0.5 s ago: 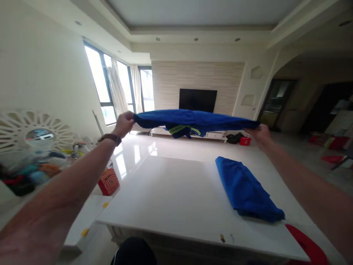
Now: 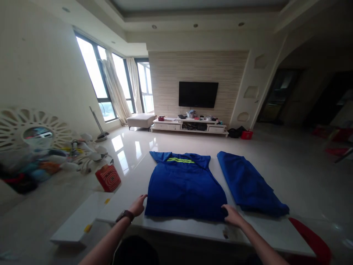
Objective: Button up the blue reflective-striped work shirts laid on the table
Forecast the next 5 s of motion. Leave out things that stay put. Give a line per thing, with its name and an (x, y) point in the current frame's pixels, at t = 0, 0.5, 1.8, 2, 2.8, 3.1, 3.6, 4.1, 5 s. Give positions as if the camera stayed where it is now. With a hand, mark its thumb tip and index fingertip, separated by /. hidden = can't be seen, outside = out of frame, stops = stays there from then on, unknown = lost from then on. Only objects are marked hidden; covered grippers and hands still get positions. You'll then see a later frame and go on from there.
blue work shirt with yellow reflective stripes: (184, 185) (184, 184) (185, 175) stops
right hand: (226, 219)/(218, 210) (207, 221)/(204, 214) (191, 194)/(191, 199) (190, 194)/(191, 197) (190, 195)/(189, 196) (190, 195)/(190, 196) (191, 194)/(192, 195) (190, 195)/(190, 193) (197, 191)/(197, 190)

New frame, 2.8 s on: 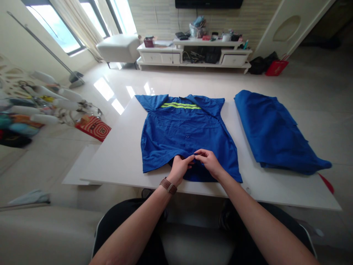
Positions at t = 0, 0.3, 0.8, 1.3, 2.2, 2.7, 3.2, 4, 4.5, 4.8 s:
blue work shirt with yellow reflective stripes: (188, 135) (189, 134) (189, 134) (189, 134) (188, 134) (189, 135) (188, 136) (188, 137) (188, 144) (189, 144)
left hand: (195, 155)/(194, 157) (197, 157)/(195, 154) (197, 158)/(195, 155) (198, 159)/(195, 155) (195, 165)/(191, 163) (180, 165)/(179, 158) (184, 166)/(182, 162) (184, 170)/(184, 171) (188, 174)/(183, 170) (185, 171)/(185, 170)
right hand: (195, 156)/(194, 155) (195, 156)/(195, 155) (196, 154)/(197, 155) (195, 156)/(195, 152) (205, 149)/(205, 148) (195, 168)/(193, 164) (198, 172)/(192, 164) (196, 173)/(194, 171) (193, 172)/(193, 173) (193, 173)/(192, 173)

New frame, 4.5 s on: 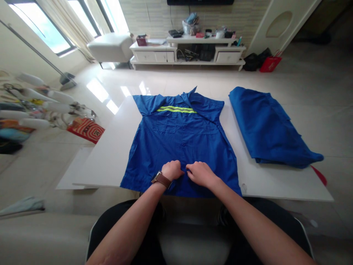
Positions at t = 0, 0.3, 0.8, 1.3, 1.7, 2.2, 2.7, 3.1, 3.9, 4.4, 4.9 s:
blue work shirt with yellow reflective stripes: (184, 143) (184, 143) (184, 141) (184, 141) (184, 141) (185, 140) (185, 140) (185, 141) (186, 143) (185, 146) (187, 151)
left hand: (184, 173)/(179, 170) (181, 170)/(181, 169) (185, 159)/(186, 158) (187, 164)/(183, 160) (183, 160)/(185, 158) (182, 159)/(186, 159) (184, 160)/(187, 161) (184, 162)/(186, 163) (187, 169)/(188, 171) (179, 169)/(179, 159) (176, 199)/(182, 167)
right hand: (189, 171)/(189, 172) (189, 172)/(188, 172) (186, 166)/(186, 160) (193, 159)/(187, 159) (188, 160)/(187, 158) (190, 156)/(187, 158) (189, 157)/(187, 158) (190, 158)/(187, 159) (191, 163)/(188, 162) (189, 171)/(189, 170) (199, 188)/(194, 188)

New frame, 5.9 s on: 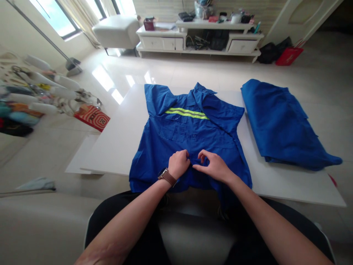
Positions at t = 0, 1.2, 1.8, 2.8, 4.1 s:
left hand: (187, 160)/(189, 159) (190, 160)/(194, 157) (191, 161)/(195, 159) (192, 162)/(196, 160) (192, 161)/(196, 157)
right hand: (195, 165)/(198, 161) (198, 158)/(195, 160) (199, 157)/(195, 157) (198, 159)/(196, 160) (199, 155)/(199, 156)

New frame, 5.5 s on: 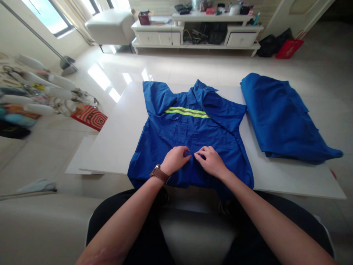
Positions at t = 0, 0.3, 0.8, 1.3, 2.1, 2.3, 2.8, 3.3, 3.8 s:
blue work shirt with yellow reflective stripes: (192, 142) (192, 142) (191, 149) (188, 149) (191, 150) stops
left hand: (191, 158)/(191, 156) (184, 160)/(185, 149) (183, 159)/(184, 151) (185, 168)/(185, 155) (193, 162)/(191, 158) (191, 160)/(193, 158) (190, 159)/(193, 157) (192, 160)/(194, 158) (192, 161)/(194, 158)
right hand: (196, 155)/(195, 158) (198, 156)/(198, 154) (199, 160)/(197, 155) (192, 164)/(196, 155) (197, 159)/(195, 157) (199, 160)/(195, 158) (198, 157)/(195, 158) stops

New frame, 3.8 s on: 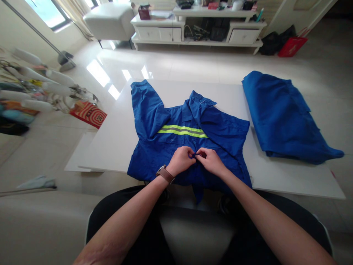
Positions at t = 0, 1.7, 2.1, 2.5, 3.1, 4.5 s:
left hand: (193, 160)/(194, 157) (190, 162)/(193, 156) (187, 158)/(193, 157) (183, 158)/(188, 158) (197, 151)/(192, 151) (193, 148)/(195, 147)
right hand: (197, 156)/(196, 157) (323, 136)/(320, 139) (193, 159)/(195, 150) (204, 146)/(198, 141) (198, 147)/(198, 147) (197, 142)/(199, 144)

